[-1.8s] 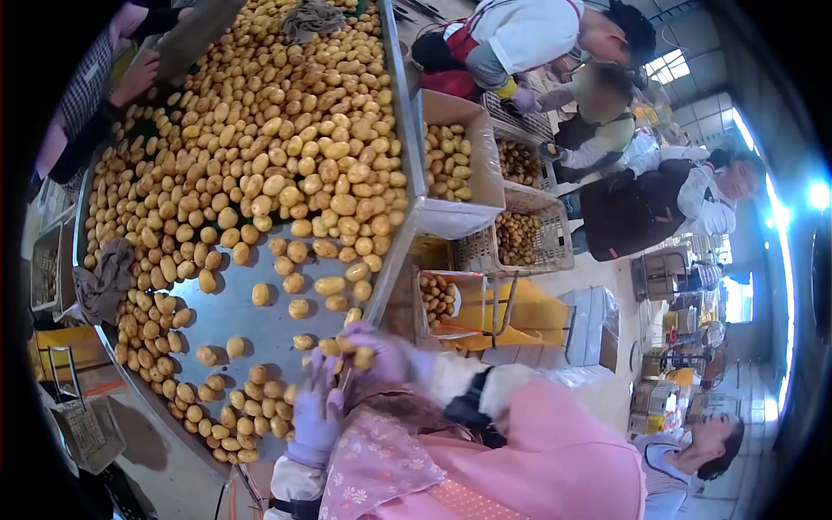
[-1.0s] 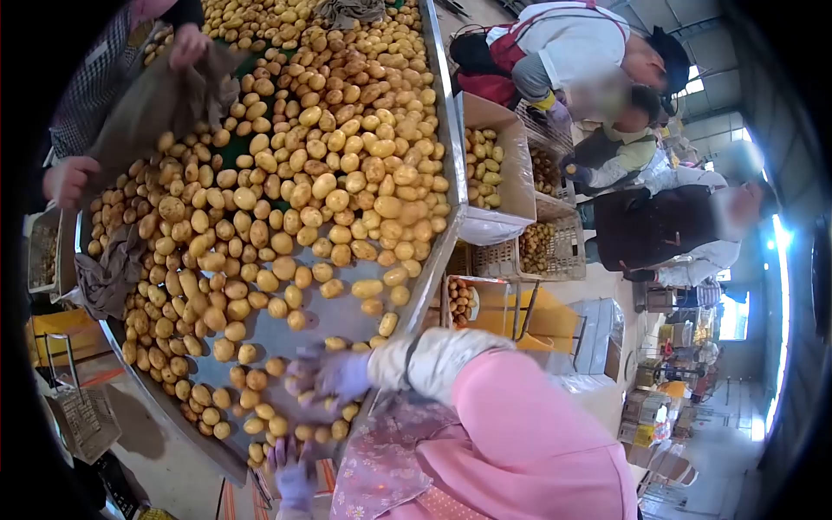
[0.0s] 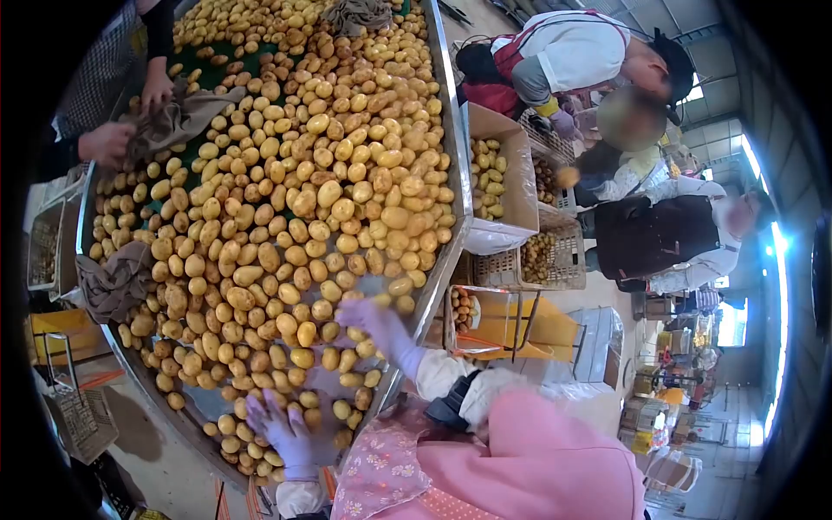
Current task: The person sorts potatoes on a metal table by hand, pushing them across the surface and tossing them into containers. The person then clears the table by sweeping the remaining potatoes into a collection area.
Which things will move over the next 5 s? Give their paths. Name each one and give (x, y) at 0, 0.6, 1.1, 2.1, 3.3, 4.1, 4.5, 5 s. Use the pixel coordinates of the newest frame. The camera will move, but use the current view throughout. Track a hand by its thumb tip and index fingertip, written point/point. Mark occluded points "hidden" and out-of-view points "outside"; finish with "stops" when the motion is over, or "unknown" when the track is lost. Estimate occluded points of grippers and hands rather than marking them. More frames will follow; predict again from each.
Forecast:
yellow potato: hidden (369, 296) (339, 358) hidden hidden hidden hidden hidden
left hand: (290, 409)/(261, 391) (291, 427)/(279, 411) (303, 439)/(296, 425) (306, 469)/(288, 450) (289, 397)/(271, 377) (241, 411)/(218, 396) (352, 415)/(342, 390) (227, 437)/(209, 420)
right hand: (349, 311)/(337, 299) (369, 263)/(348, 267) (331, 331)/(315, 346) (314, 329)/(290, 307) (365, 326)/(352, 301) (339, 353)/(337, 334) (399, 317)/(392, 308) (222, 337)/(206, 304)

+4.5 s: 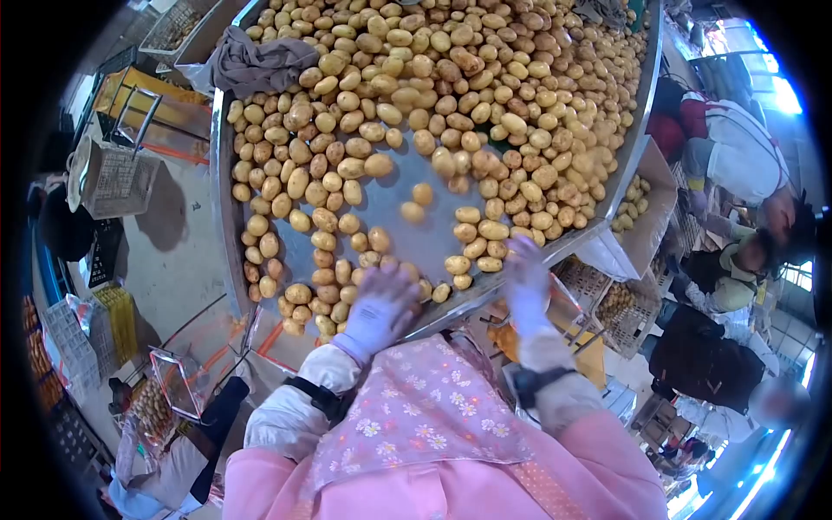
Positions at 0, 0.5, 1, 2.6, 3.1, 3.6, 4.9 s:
left hand: (405, 313)/(416, 285) (269, 256)/(265, 228) (377, 326)/(385, 295) (379, 333)/(388, 313) (321, 311)/(325, 288) (306, 225)/(304, 202) (360, 264)/(360, 238)
right hand: (510, 257)/(510, 246) (340, 166)/(345, 129) (445, 224)/(458, 188) (570, 270)/(573, 256) (412, 120)/(421, 85) (454, 241)/(458, 207) (541, 315)/(550, 299)

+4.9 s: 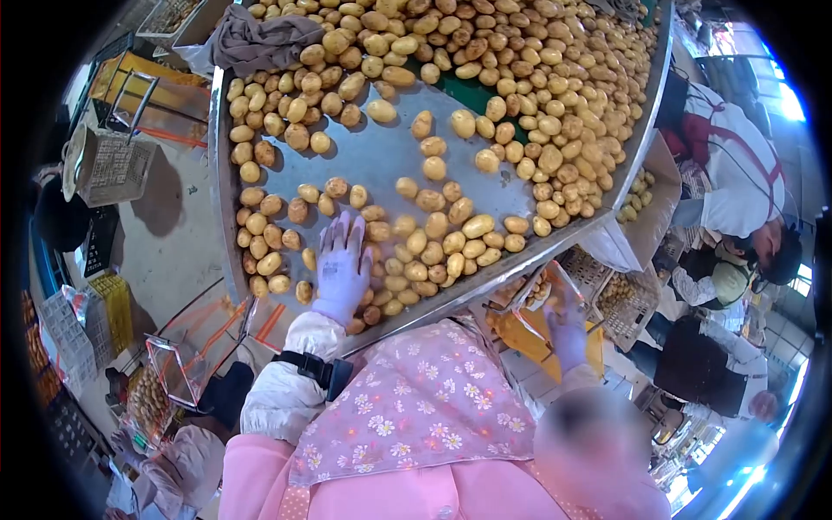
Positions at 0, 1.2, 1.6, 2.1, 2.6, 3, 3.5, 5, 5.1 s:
yellow potato: hidden hidden hidden (428, 280) (522, 293) (570, 300) hidden hidden hidden
left hand: (364, 248)/(364, 221) (306, 217)/(321, 183) (295, 263)/(290, 247) (422, 287)/(419, 250) (396, 251)/(401, 234) (382, 306)/(393, 281) (345, 268)/(344, 238) (371, 257)/(376, 236) (355, 279)/(362, 257)
right hand: (546, 303)/(555, 288) (427, 216)/(433, 183) (367, 252)/(360, 247) (433, 258)/(419, 243) (543, 280)/(527, 281) (564, 301)/(571, 286) (425, 257)/(412, 224) (421, 243)/(418, 202) (451, 212)/(447, 174)

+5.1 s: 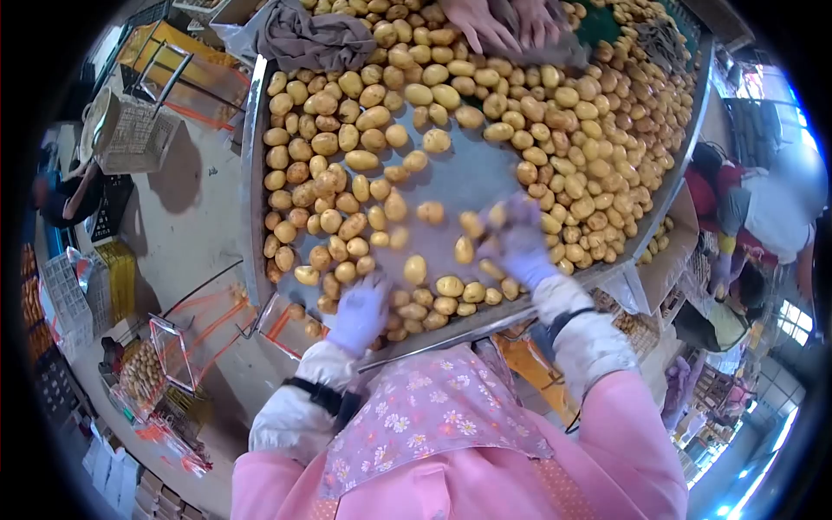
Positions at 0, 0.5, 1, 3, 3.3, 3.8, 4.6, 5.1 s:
left hand: (382, 298)/(392, 278) (368, 271)/(371, 251) (386, 335)/(399, 313) (378, 328)/(372, 295) (435, 342)/(451, 319) (283, 230)/(271, 204) (326, 314)/(314, 290) (390, 331)/(392, 290)
right hand: (484, 244)/(485, 207) (462, 257)/(466, 223) (536, 327)/(533, 320) (641, 322)/(656, 319) (501, 262)/(523, 236) (401, 110)/(428, 78) (479, 277)/(472, 249) (399, 333)/(407, 301)

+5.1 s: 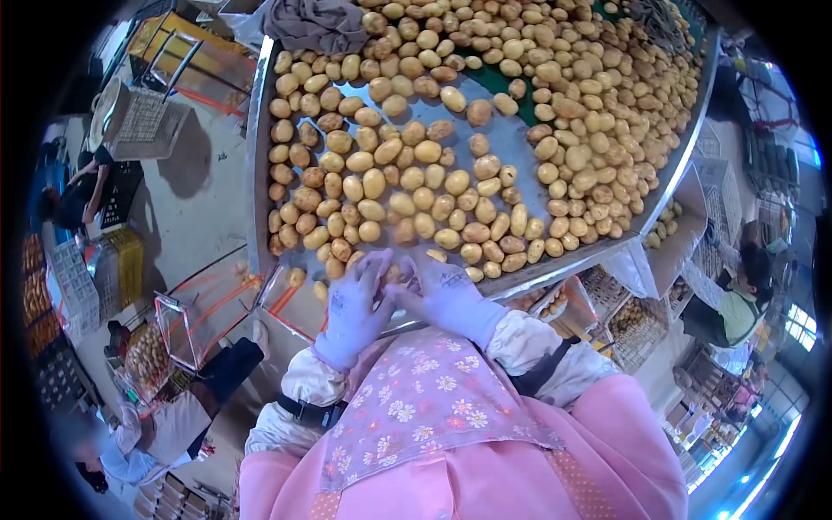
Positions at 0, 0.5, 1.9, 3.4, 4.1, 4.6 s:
brownish potato: (394, 274) (409, 288) hidden hidden hidden hidden
left hand: (386, 294)/(388, 250) (405, 306)/(411, 270) (321, 258)/(319, 239) (486, 297)/(501, 263) (375, 290)/(378, 265) (348, 249)/(363, 249)
right hand: (394, 294)/(404, 263) (409, 303)/(423, 292) (384, 246)/(367, 236) (512, 254)/(500, 247) (427, 272)/(417, 242) (401, 211)/(396, 178)

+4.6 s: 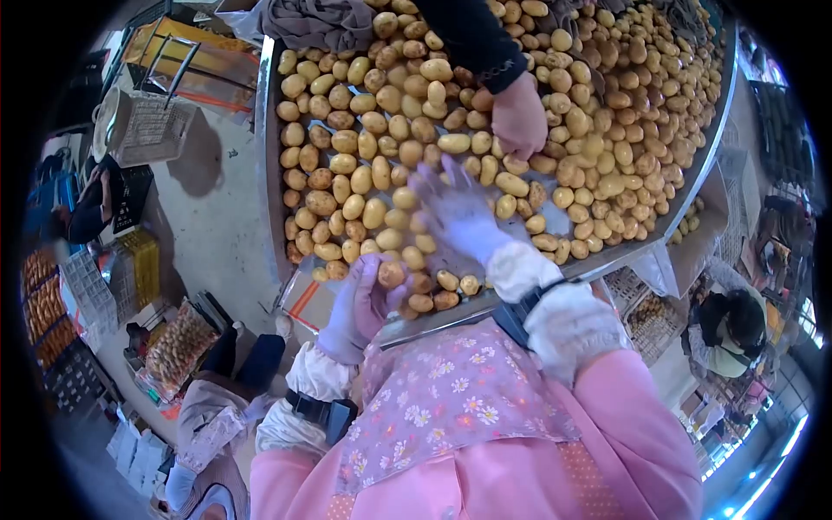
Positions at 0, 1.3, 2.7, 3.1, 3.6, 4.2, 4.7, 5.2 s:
left hand: (370, 263)/(385, 262) (340, 219)/(340, 192) (442, 228)/(448, 216) (476, 326)/(494, 312) (424, 249)/(434, 229) (487, 293)/(492, 254) (377, 244)/(360, 216) (334, 262)/(337, 230)
right hand: (423, 217)/(416, 182) (420, 114)/(441, 75) (536, 274)/(529, 261) (584, 312)/(579, 301) (447, 245)/(463, 204) (493, 271)/(489, 253) (577, 267)/(597, 244) (478, 147)/(475, 115)

